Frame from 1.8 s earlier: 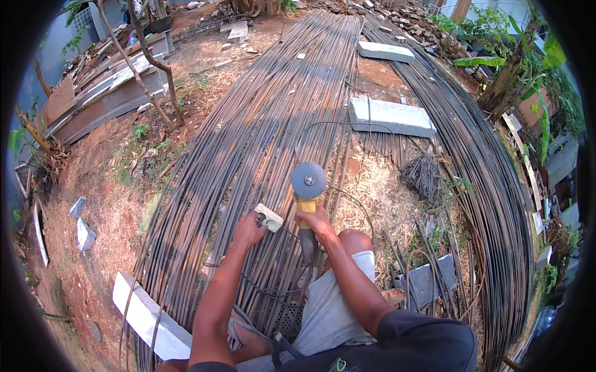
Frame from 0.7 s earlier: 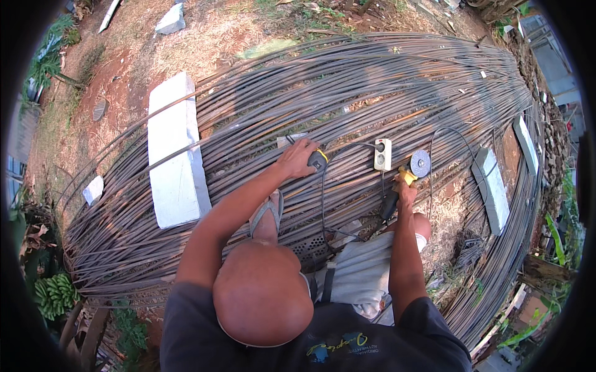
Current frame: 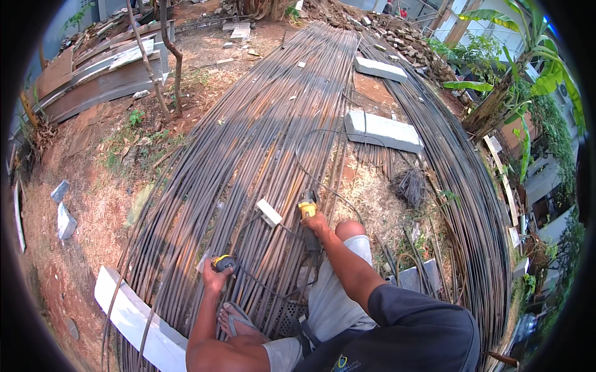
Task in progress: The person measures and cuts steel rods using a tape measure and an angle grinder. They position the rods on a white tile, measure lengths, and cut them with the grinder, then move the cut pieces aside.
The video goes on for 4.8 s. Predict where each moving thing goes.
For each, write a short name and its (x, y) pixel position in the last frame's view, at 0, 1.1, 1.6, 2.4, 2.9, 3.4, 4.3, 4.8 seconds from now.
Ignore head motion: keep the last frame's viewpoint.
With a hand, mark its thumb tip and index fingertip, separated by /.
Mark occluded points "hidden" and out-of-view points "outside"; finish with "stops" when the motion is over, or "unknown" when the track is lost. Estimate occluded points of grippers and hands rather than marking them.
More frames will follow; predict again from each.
yellow and black angle grinder: (308, 214) (313, 201) (314, 207) stops
yellow and black tape measure: (224, 265) (221, 285) (222, 275) (212, 225) (195, 245) (232, 258) hidden outside
left hand: (232, 270)/(218, 259) (228, 264)/(230, 258) (233, 258)/(229, 241) (219, 205)/(221, 187) (204, 229)/(200, 206) (257, 236)/(253, 211) (206, 370)/outside outside/(419, 3)
right hand: (303, 221)/(310, 218) (308, 206)/(316, 203) (236, 251)/(229, 253) (196, 303)/(176, 283) (231, 238)/(229, 237) (260, 217)/(247, 208) (516, 87)/(512, 91) (437, 15)/(420, 22)

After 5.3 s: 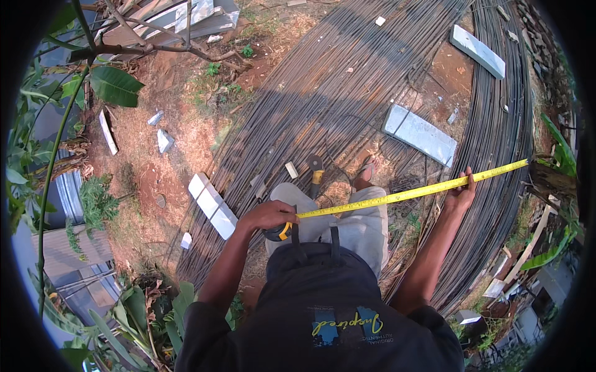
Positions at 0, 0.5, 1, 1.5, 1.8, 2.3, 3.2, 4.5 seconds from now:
yellow and black tape measure: (278, 231) (384, 198) (347, 102) outside outside outside outside hidden
left hand: (297, 221)/(295, 224) (401, 179)/(396, 185) (365, 94)/(366, 105) outside outside outside outside unknown
right hand: (472, 176)/(468, 168) (454, 142)/(442, 138) (495, 73)/(488, 69) outside outside outside outside outside

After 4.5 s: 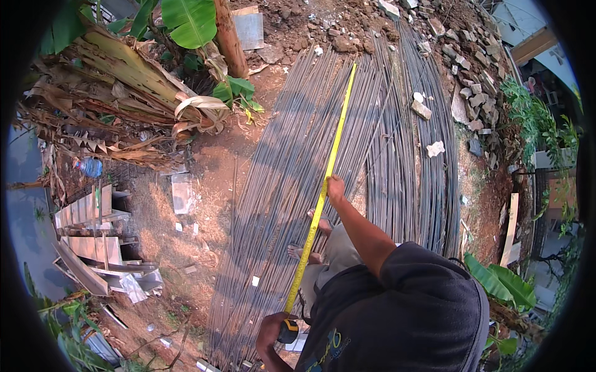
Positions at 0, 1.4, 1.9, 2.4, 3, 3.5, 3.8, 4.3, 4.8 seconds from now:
yellow and black tape measure: (288, 331) (257, 351) (237, 359) (213, 363) (206, 368) (207, 362) (214, 371) outside outside
left hand: (285, 316)/(293, 317) outside outside outside outside stops
right hand: (328, 177)/(323, 179) (276, 239)/(277, 232) (258, 270)/(260, 264) (243, 292)/(244, 286) (230, 334)/(233, 331) (224, 343)/(229, 342) (224, 357)/(225, 354) outside/(230, 371) outside

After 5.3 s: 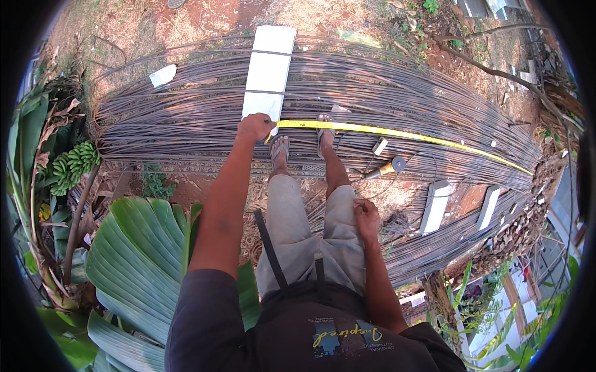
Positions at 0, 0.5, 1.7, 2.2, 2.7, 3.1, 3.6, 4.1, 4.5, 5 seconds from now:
yellow and black tape measure: (267, 134) (251, 123) (248, 102) (248, 107) (253, 151) (252, 154) (249, 154) (247, 153) (261, 158) (222, 121)
left hand: (276, 125)/(269, 123) (260, 115)/(255, 111) (258, 94)/(253, 92) (260, 104)/(256, 103) (271, 151)/(267, 153) (272, 156)/(267, 158) (260, 149)/(257, 152) (246, 139)/(244, 140) (254, 142)/(253, 141) (235, 106)/(233, 106)
right hand: (357, 207)/(356, 201) (318, 224)/(320, 220) (339, 208)/(339, 206) (358, 161)/(361, 157) (381, 150)/(384, 143) (385, 161)/(384, 155) (391, 164)/(389, 161) (380, 156)/(378, 150) (336, 153)/(326, 144) (382, 171)/(385, 169)

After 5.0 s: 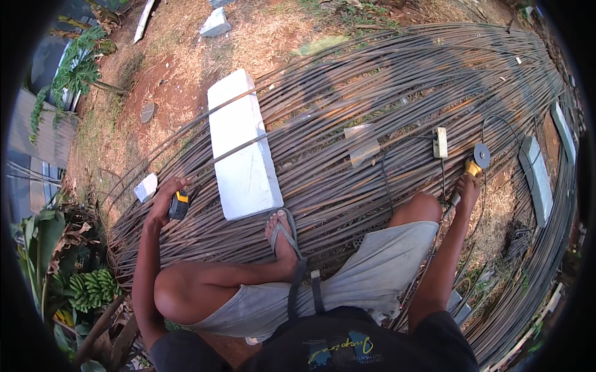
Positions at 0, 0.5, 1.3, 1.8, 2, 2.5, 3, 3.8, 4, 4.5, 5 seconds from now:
yellow and black angle grinder: (472, 169) (479, 172) (436, 123) (341, 200) (345, 194) (373, 178) (334, 159) (309, 166) (310, 164) (309, 160) (313, 159)
yellow and black tape measure: (179, 205) (229, 246) (223, 240) stops
left hand: (190, 179)/(194, 183) (232, 237)/(220, 235) (227, 238)/(218, 231) (165, 271)/(167, 269) (90, 275)/(94, 264) (290, 213)/(289, 188) (309, 222)/(308, 198) (216, 155)/(206, 157) (230, 159)/(222, 162) stops
right hand: (466, 175)/(467, 172) (465, 181)/(469, 182) (408, 140)/(419, 112) (335, 216)/(338, 195) (342, 210)/(345, 190) (347, 189)/(362, 166) (316, 161)/(326, 157) (300, 176)/(307, 166) (301, 174)/(307, 164) (300, 169)/(307, 159) (303, 169)/(309, 158)

